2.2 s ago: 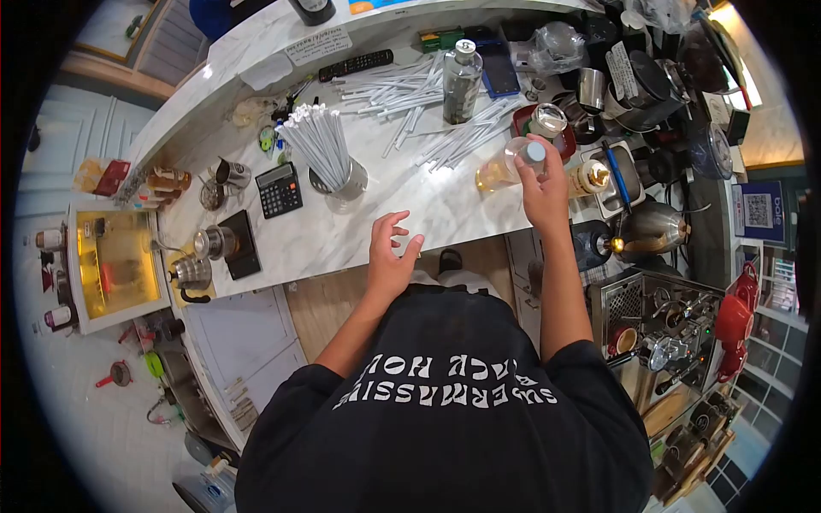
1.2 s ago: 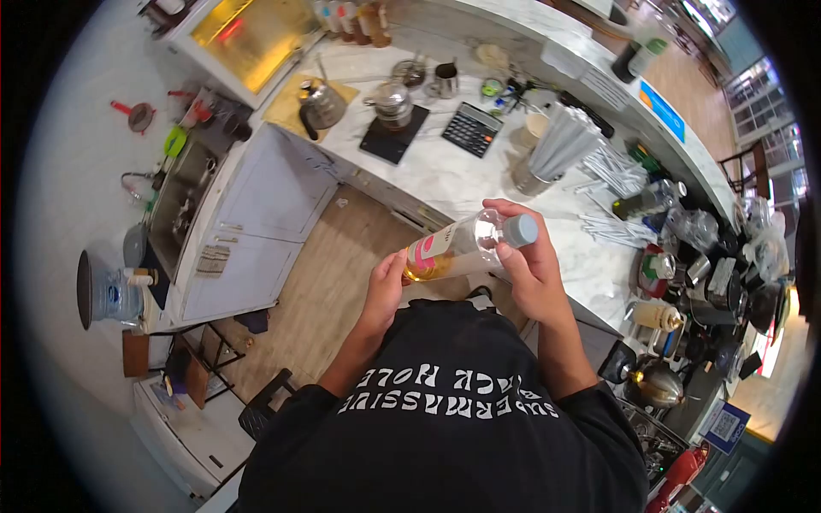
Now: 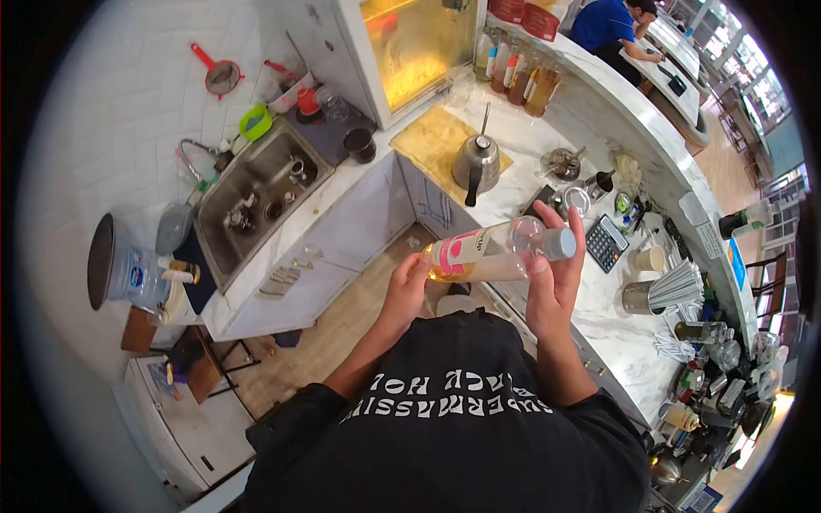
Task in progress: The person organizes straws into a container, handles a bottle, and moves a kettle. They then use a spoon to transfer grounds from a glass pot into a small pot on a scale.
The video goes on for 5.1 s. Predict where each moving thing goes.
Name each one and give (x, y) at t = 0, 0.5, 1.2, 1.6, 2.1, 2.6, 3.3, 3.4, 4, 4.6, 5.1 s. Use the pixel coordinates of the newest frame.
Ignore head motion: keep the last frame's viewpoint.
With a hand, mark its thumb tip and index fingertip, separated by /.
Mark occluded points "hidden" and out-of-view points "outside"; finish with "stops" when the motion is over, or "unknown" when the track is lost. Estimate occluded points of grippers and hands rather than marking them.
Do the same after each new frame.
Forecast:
pink-labelled syrup bottle with grey cap: (493, 251) (526, 193) (564, 110) (563, 99) stops
left hand: (424, 253)/(437, 256) (463, 183)/(470, 187) (525, 99)/(528, 108) (519, 94)/(515, 87) (488, 107)/(489, 101) (487, 108)/(489, 102) (487, 115)/(490, 110) (492, 118)/(496, 113) (564, 252)/(572, 243) (600, 345)/(607, 338) (679, 309)/(680, 303)
right hand: (538, 253)/(570, 202) (574, 155)/(596, 127) (584, 52)/(598, 36) (578, 59)/(587, 48) (574, 80)/(580, 67) (576, 76)/(578, 63) (587, 89)/(601, 75) (602, 97)/(618, 86) (603, 326)/(615, 327) (602, 397)/(609, 396) (674, 375)/(682, 380)

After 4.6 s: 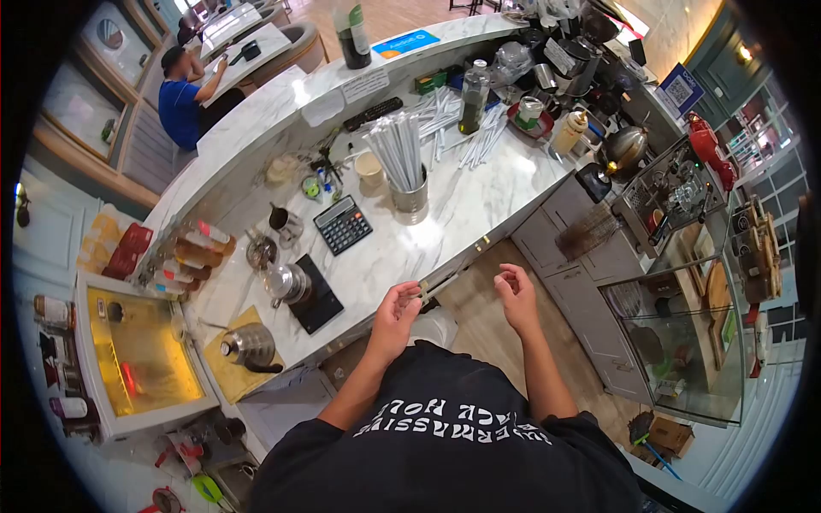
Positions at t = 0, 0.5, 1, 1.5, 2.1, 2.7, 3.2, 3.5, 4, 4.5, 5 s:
green-labelled dark syrup bottle with grey cap: (351, 32) (351, 32) (351, 32) (350, 28) (359, 38) (431, 189) (465, 279) (428, 318) (346, 384) (309, 377) (218, 284)
left hand: (419, 298)/(416, 281) (405, 174)/(403, 166) (329, 140)/(332, 138) (331, 147)/(335, 146) (323, 154)/(327, 151) (397, 217)/(410, 218) (441, 316)/(454, 311) (406, 368)/(418, 355) (327, 433)/(335, 423) (285, 427)/(292, 417) (243, 396)/(247, 382)
right hand: (495, 277)/(499, 264) (501, 167)/(512, 151) (395, 27)/(399, 16) outside (353, 7)/outside (452, 135)/(451, 92) (501, 294)/(510, 214) (461, 358)/(452, 294) (341, 446)/(292, 418) (275, 447)/(236, 408) (179, 326)/(155, 252)

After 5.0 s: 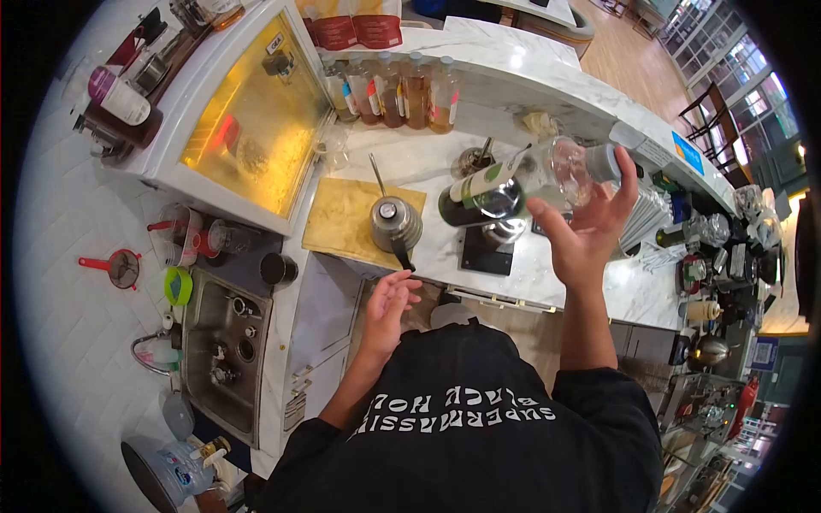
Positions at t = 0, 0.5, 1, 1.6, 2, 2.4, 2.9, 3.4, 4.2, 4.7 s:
green-labelled dark syrup bottle with grey cap: (520, 183) (491, 89) (475, 104) stops
left hand: (402, 284)/(410, 271) (419, 229)/(419, 217) (411, 207)/(411, 198) (421, 206)/(425, 198) (409, 216)/(412, 208) (420, 233)/(427, 225) (478, 284)/(484, 278) (540, 307)/(542, 303) (630, 347)/(628, 347) (640, 302)/(637, 304)
right hand: (529, 203)/(612, 141) (490, 81)/(517, 38) (470, 99)/(482, 63) (470, 95)/(490, 59) (489, 115)/(509, 75) (558, 214)/(568, 201) (540, 298)/(549, 287) (607, 336)/(613, 327) (638, 381)/(642, 374) (669, 346)/(675, 341)

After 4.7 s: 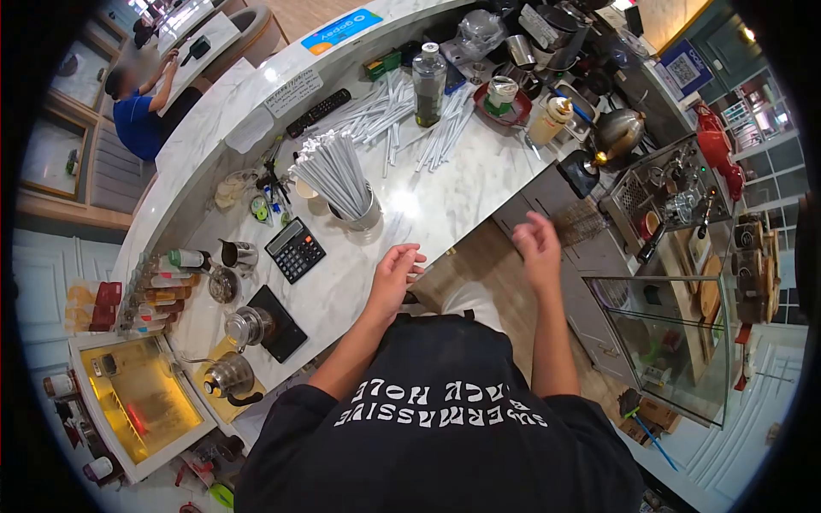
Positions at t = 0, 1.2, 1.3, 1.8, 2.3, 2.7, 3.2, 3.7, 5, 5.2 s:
glass syrup bottle with silver cap: (428, 87) (426, 82) (428, 81) (440, 76) (440, 152) (403, 238) (346, 414) (322, 474) (173, 430) (148, 419)
left hand: (411, 248)/(418, 245) (394, 193)/(395, 189) (395, 192)/(395, 188) (402, 184)/(402, 184) (416, 194)/(423, 195) (386, 278)/(392, 265) (344, 427)/(347, 409) (326, 477)/(326, 461) (186, 424)/(191, 412) (166, 417)/(169, 405)
right hand: (520, 229)/(527, 211) (420, 63)/(421, 54) (425, 56)/(425, 49) (441, 43)/(430, 34) (436, 95)/(420, 84) (395, 226)/(374, 212) (333, 459)/(306, 452) outside/(295, 511) (155, 455)/(145, 442) (129, 434)/(121, 422)

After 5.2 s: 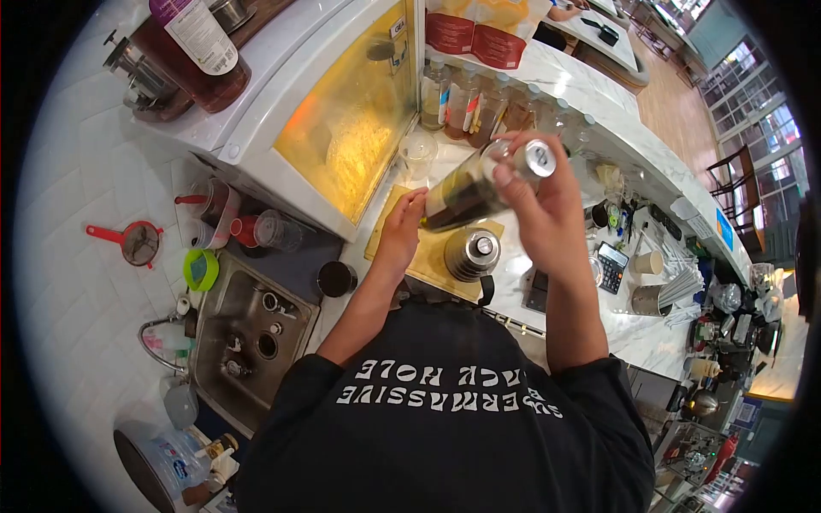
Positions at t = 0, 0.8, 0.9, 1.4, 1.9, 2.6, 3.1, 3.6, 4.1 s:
glass syrup bottle with silver cap: (477, 189) (460, 115) (457, 118) (443, 121) (438, 117) stops
left hand: (418, 195)/(428, 192) (375, 238)/(375, 226) (376, 241)/(375, 229) (379, 246)/(376, 234) (378, 243)/(378, 230) (375, 249)/(375, 233) (380, 250)/(382, 235) (440, 256)/(445, 243) (557, 284)/(559, 277)
right hand: (497, 168)/(507, 142) (454, 85)/(466, 72) (450, 86)/(461, 75) (435, 95)/(447, 82) (442, 90)/(443, 76) (440, 90)/(445, 72) (446, 97)/(457, 77) (550, 243)/(558, 226) (589, 292)/(604, 262)

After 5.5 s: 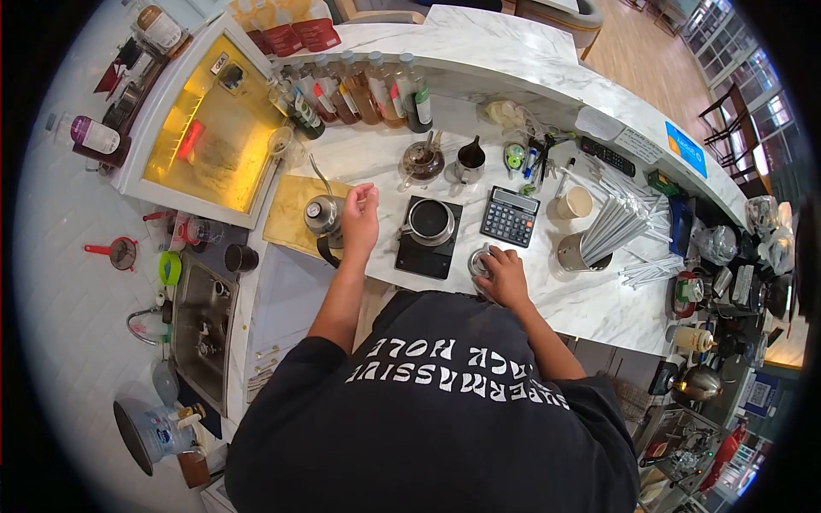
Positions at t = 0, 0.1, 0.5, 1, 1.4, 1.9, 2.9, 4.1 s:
glass pot with grounds: (422, 160) (422, 160) (422, 160) (420, 160) (405, 155) (410, 208) (359, 214) (320, 191)
metal spoon: (428, 144) (428, 144) (428, 144) (429, 143) (410, 134) (398, 152) (345, 241) (305, 227)
left hand: (373, 187)/(372, 182) (378, 181)/(376, 180) (407, 177)/(396, 174) (412, 168)/(408, 175) (384, 163)/(385, 172) (386, 234)/(384, 253) (340, 250)/(325, 260) (305, 224)/(293, 235)
right hand: (478, 278)/(483, 254) (477, 278)/(482, 253) (479, 271)/(486, 251) (508, 220)/(523, 199) (523, 208)/(541, 186) (440, 240)/(451, 194) (376, 265)/(358, 251) (333, 242)/(314, 230)

